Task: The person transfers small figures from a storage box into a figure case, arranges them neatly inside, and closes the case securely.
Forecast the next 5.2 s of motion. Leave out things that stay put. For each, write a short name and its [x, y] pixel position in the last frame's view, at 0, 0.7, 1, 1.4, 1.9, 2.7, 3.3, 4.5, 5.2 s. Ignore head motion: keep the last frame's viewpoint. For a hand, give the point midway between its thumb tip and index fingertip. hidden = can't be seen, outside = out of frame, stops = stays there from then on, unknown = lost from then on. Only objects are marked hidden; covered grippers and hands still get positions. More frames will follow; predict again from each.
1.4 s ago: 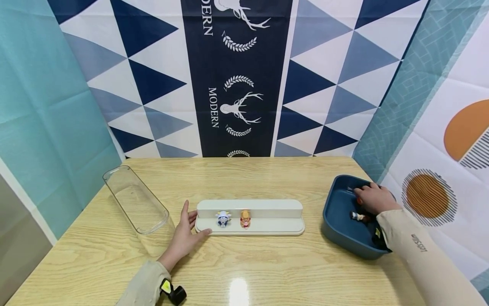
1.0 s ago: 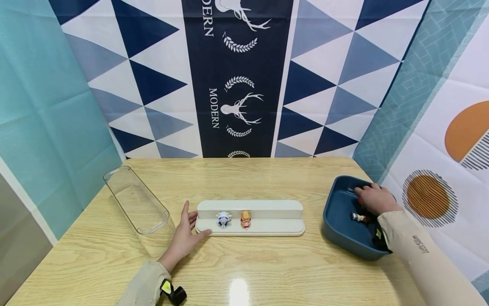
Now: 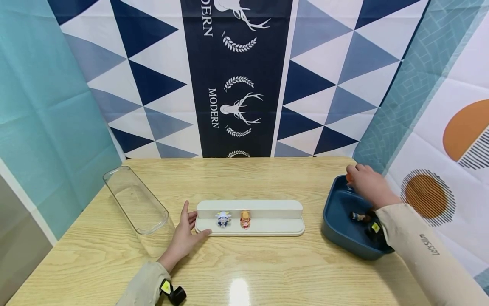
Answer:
orange tiger figure: [349, 178] [323, 171] [314, 172] [304, 176] [295, 180] [288, 178] [281, 181] [270, 198] [272, 205]
right hand: [355, 181] [329, 173] [320, 175] [309, 179] [299, 182] [299, 183] [296, 186] [284, 200] [285, 211]

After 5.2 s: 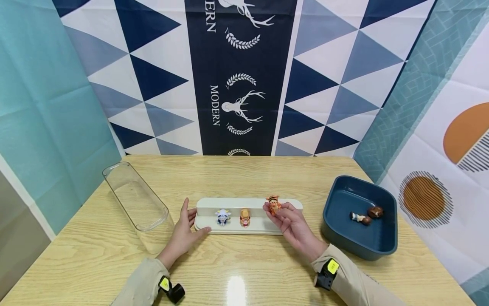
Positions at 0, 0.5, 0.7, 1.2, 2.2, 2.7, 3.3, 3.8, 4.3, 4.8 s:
orange tiger figure: [274, 205] [273, 207] [271, 209] [271, 210] [264, 214] [262, 218] stops
right hand: [287, 211] [285, 213] [282, 215] [280, 204] [273, 213] [270, 217] [267, 219] [269, 218] stops

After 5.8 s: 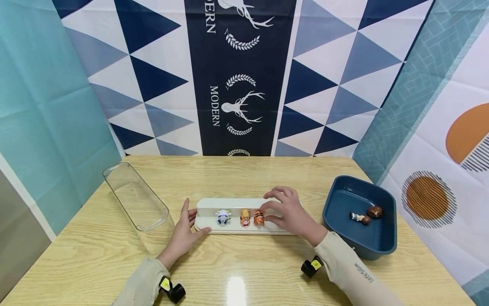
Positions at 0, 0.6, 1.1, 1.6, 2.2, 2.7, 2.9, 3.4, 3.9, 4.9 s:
brown-haired figure in white top: [360, 218] [360, 218] [360, 218] [360, 218] [360, 218] [360, 218] [359, 218] [358, 216] [356, 214] [346, 183]
right hand: [271, 216] [286, 208] [307, 201] [327, 192] [340, 193] [349, 206] [353, 210] [361, 218] [365, 222] [357, 191]

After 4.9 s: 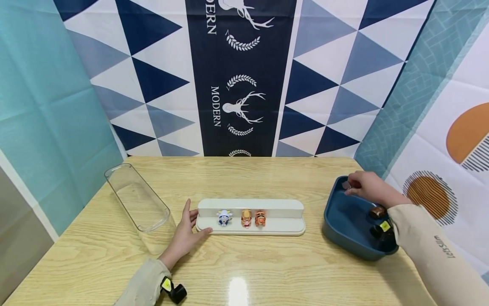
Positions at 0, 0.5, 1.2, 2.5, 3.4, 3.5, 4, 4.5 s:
brown-haired figure in white top: [347, 184] [343, 175] [329, 174] [307, 188] [301, 190] [300, 191] [293, 200] [286, 209]
right hand: [358, 191] [346, 178] [337, 172] [319, 190] [302, 189] [300, 190] [296, 198] [290, 207]

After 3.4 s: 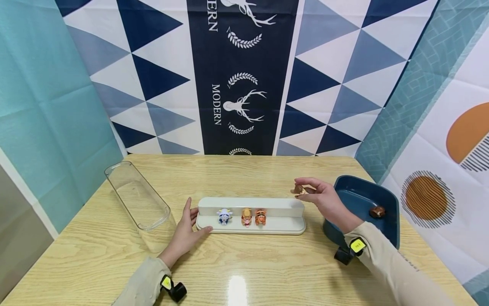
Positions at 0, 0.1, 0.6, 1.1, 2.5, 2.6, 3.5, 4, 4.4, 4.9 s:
brown-haired figure in white top: [303, 190] [301, 191] [294, 199] [287, 208] [273, 217] stops
right hand: [303, 188] [301, 189] [297, 197] [290, 206] [278, 217] [278, 218] [282, 215] [282, 215] [284, 214] [287, 212]

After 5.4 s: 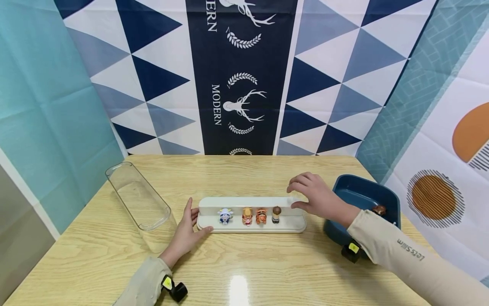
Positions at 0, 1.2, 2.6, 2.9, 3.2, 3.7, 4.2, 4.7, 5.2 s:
stubby dark brown figure: [378, 210] [378, 210] hidden hidden hidden [366, 189] [361, 176] [345, 172] [329, 171]
right hand: [298, 201] [351, 191] unknown

